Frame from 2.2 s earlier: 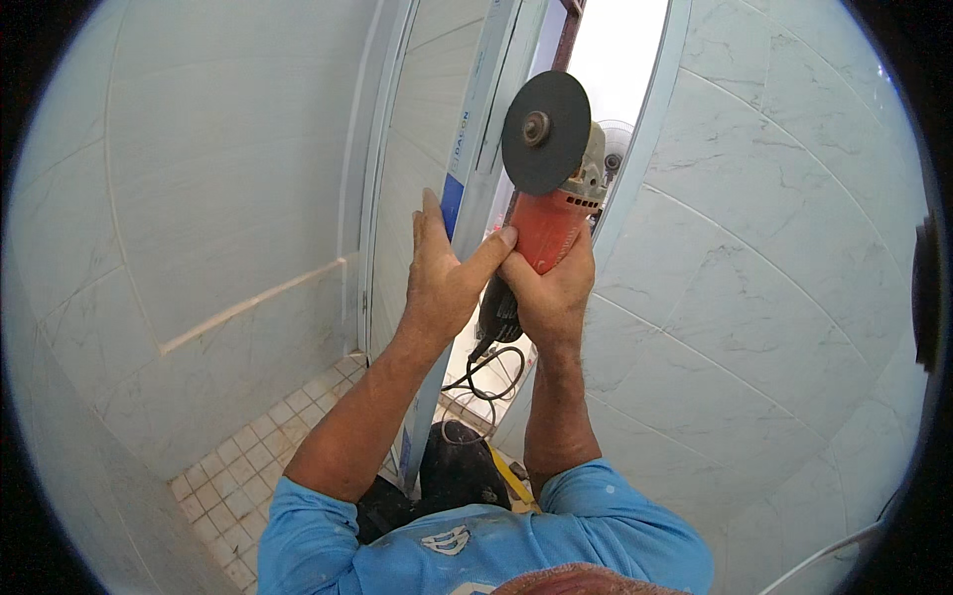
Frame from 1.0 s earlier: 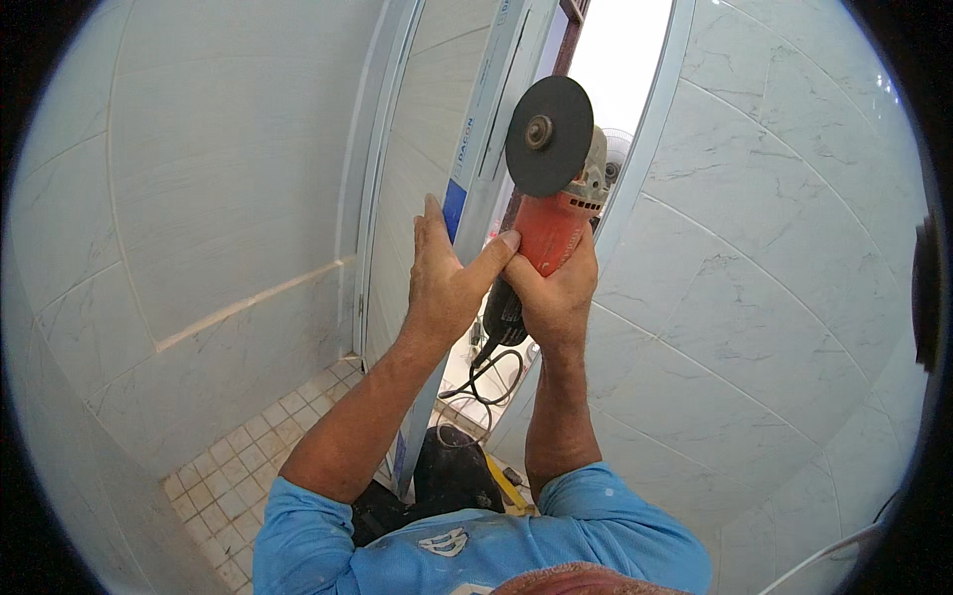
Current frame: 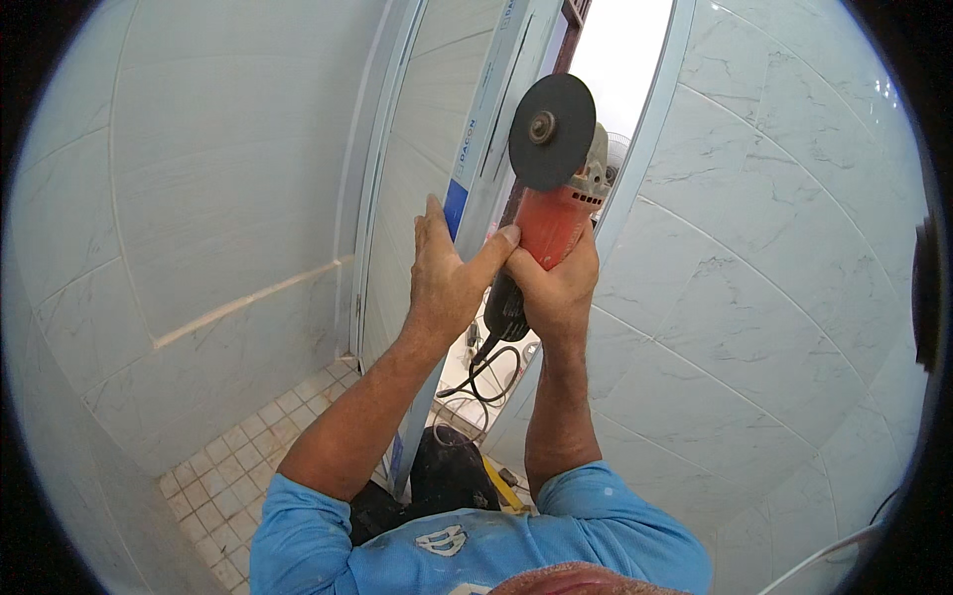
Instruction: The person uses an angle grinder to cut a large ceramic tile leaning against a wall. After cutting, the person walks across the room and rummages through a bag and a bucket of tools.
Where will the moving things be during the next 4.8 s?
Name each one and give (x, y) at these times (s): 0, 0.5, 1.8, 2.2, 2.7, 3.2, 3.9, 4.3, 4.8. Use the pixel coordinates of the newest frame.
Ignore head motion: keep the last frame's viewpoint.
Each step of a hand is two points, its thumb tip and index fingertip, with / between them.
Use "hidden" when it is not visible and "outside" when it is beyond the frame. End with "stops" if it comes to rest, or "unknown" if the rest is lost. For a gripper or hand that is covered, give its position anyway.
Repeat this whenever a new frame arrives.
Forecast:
red angle grinder: (551, 223) (549, 225) (551, 216) (551, 216) (553, 211) (553, 208) (557, 194) (555, 191) (556, 186)
left hand: (510, 233)/(432, 208) (508, 233)/(434, 211) (502, 227)/(432, 211) (503, 228)/(431, 211) (500, 225)/(432, 215) (502, 224)/(433, 216) (500, 213)/(433, 211) stops
right hand: (509, 245)/(540, 211) (510, 248)/(539, 213) (509, 237)/(542, 208) (511, 238)/(540, 205) (515, 236)/(542, 202) (514, 234)/(546, 202) (511, 215)/(549, 191) stops

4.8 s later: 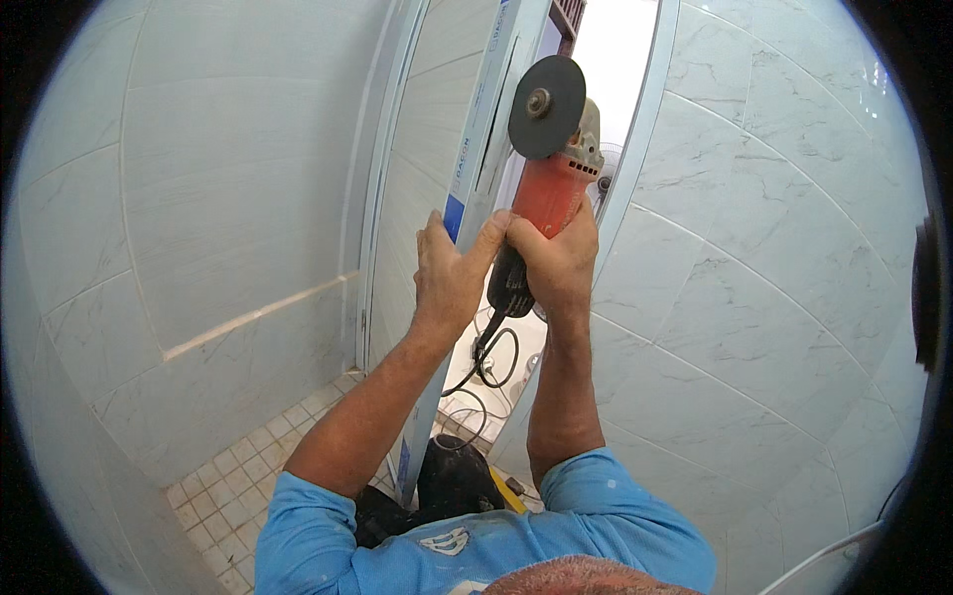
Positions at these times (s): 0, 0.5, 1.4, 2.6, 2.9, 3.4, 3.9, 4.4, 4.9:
red angle grinder: (548, 195) (550, 191) (550, 185) (556, 180) (558, 172) stops
left hand: (498, 217)/(438, 223) (498, 215)/(441, 223) (496, 214)/(441, 222) (493, 217)/(458, 231) (500, 213)/(458, 224) (499, 214)/(457, 230) stops
right hand: (505, 217)/(545, 194) (508, 215)/(545, 192) (510, 211)/(544, 185) (516, 209)/(548, 184) (520, 202)/(552, 177) stops

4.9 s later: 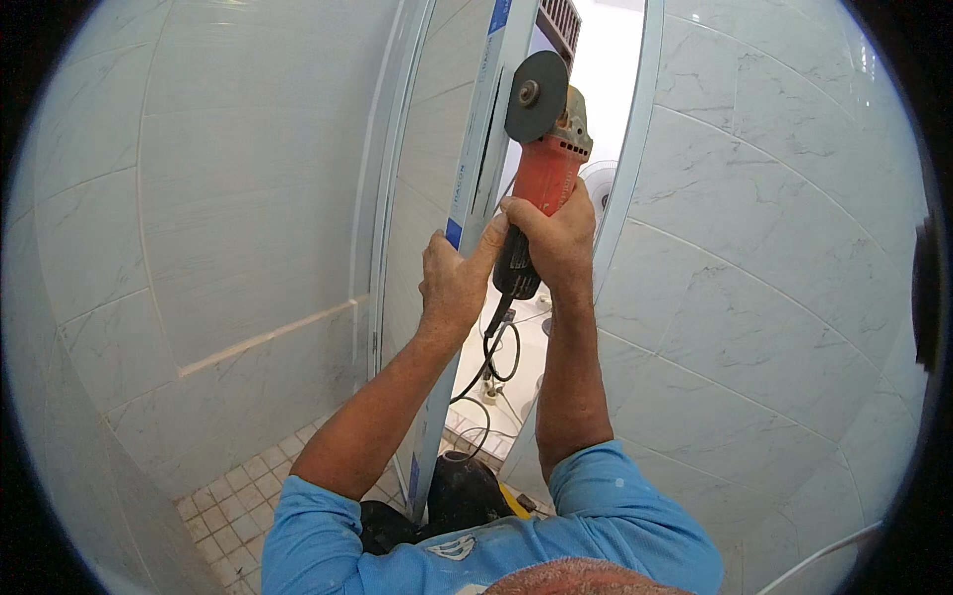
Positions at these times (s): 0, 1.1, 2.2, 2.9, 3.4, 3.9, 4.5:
red angle grinder: (545, 174) (584, 182) (547, 169) (546, 171) (547, 172) (577, 188) (550, 231)
white door with blue tape: (442, 187) (434, 186) (442, 175) (445, 177) (447, 177) (428, 206) (361, 248)
left hand: (496, 220)/(453, 242) (475, 239)/(414, 232) (530, 247)/(433, 210) (526, 247)/(434, 213) (526, 246)/(438, 214) (472, 289)/(409, 234) (388, 267)/(344, 219)
right hand: (512, 204)/(541, 182) (542, 204)/(568, 179) (513, 201)/(541, 175) (509, 202)/(540, 178) (511, 201)/(542, 178) (536, 213)/(560, 189) (526, 247)/(534, 234)

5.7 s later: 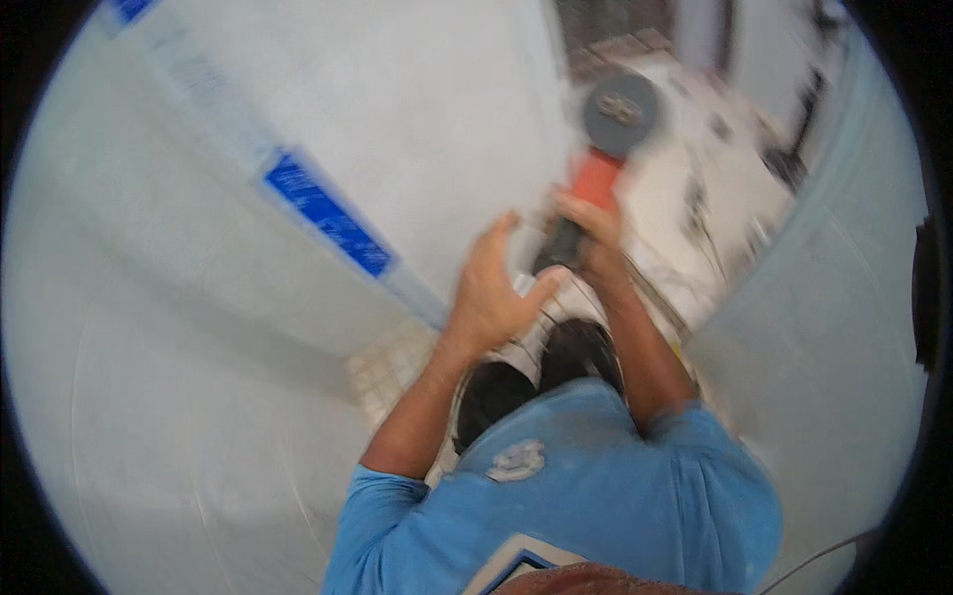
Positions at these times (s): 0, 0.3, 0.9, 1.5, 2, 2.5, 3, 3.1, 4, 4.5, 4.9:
red angle grinder: (594, 181) (590, 187) (595, 200) (589, 213) (621, 175) (658, 175) (652, 169) (652, 168) (653, 183) stops
white door with blue tape: (387, 134) (418, 195) stops
yellow try square: (666, 376) (666, 376) (666, 376) (666, 376) (666, 376) (666, 376) (666, 376) (666, 376) (666, 376) (666, 376) (685, 359)
left hand: (545, 272)/(505, 212) (581, 260)/(576, 242) (594, 258)/(588, 257) (586, 269)/(579, 264) (633, 226)/(626, 221) (626, 252)/(622, 241) (621, 255)/(617, 243) (619, 256)/(616, 243) (569, 296)/(571, 290) (484, 380)/(488, 386) (505, 370)/(506, 369)
right hand: (569, 203)/(562, 196) (566, 206)/(564, 195) (675, 211)/(678, 211) (694, 213)/(705, 208) (603, 203)/(616, 214) (649, 195)/(663, 204) (641, 185)/(654, 195) (641, 186)/(655, 195) (631, 211)/(653, 205) (654, 390)/(658, 388) (689, 401)/(696, 399)

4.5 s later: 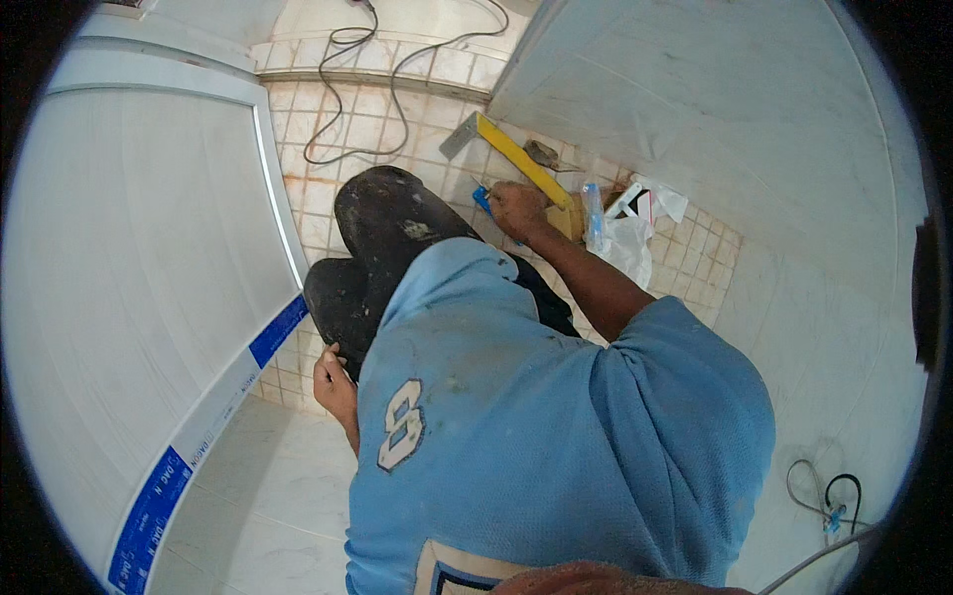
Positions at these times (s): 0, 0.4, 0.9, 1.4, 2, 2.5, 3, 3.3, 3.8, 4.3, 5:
white door with blue tape: (149, 283) (149, 283) (149, 283) (149, 283) (149, 283) (149, 283) (145, 285) (160, 271) (144, 266) (99, 272) (116, 272)
yellow try square: (515, 153) (507, 143) (488, 149) stops
thin black blade: hidden (506, 199) (506, 199) (503, 194) (458, 237) (427, 222) (515, 207) (504, 207) (502, 195) hidden hidden
black and white pen: hidden (481, 182) (481, 182) (451, 184) (401, 190) (289, 319) (199, 468) (194, 467) (179, 461) hidden hidden
left hand: (327, 354)/(337, 348) (333, 330)/(334, 323) (337, 339)/(337, 332) (337, 332)/(338, 327) (359, 207)/(376, 208) (305, 291)/(306, 278) (184, 421)/(174, 453) (175, 429)/(167, 450) (161, 428)/(161, 448) (148, 408)/(156, 430) (184, 424)/(209, 418)
right hand: (492, 203)/(496, 196) (540, 184)/(547, 176) (505, 201)/(513, 180) (507, 198)/(512, 190) (422, 221)/(433, 223) (403, 220)/(428, 204) (502, 183)/(506, 182) (500, 189)/(503, 188) (504, 234)/(515, 226) (485, 218)/(493, 204) (503, 283)/(517, 252)

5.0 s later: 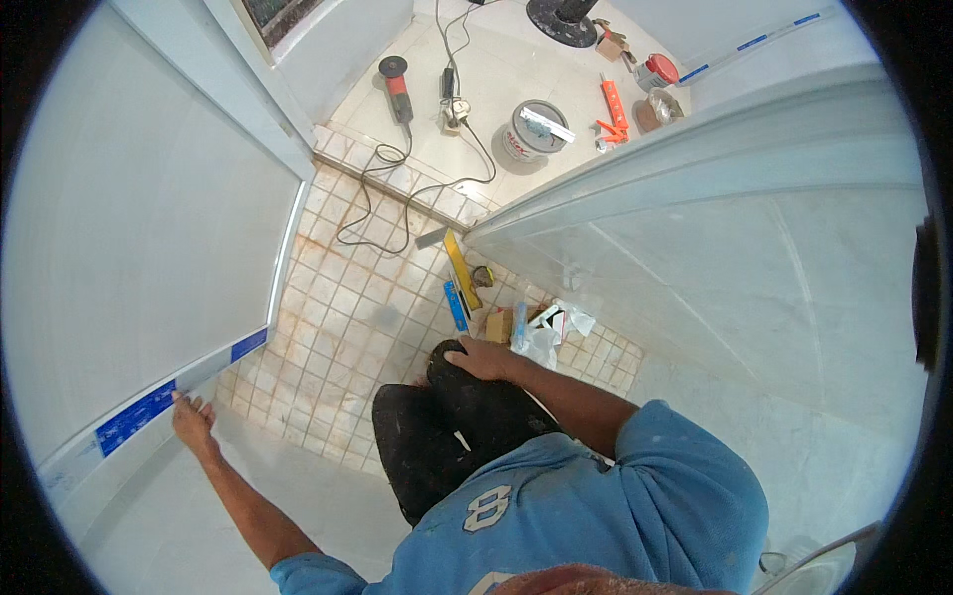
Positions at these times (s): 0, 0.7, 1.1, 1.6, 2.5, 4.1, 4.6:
white door with blue tape: (156, 245) (59, 284) (59, 284) (59, 284) hidden hidden hidden
black and white pen: hidden (287, 411) (251, 291) hidden hidden hidden hidden
left hand: (174, 389)/(191, 395) (282, 375)/(294, 388) (267, 253)/(268, 272) (274, 178)/(269, 198) (412, 8)/(405, 18) outside outside
right hand: (446, 356)/(460, 339) (467, 267)/(474, 271) (517, 146)/(519, 158) (541, 152)/(550, 158) (585, 87)/(584, 88) outside outside

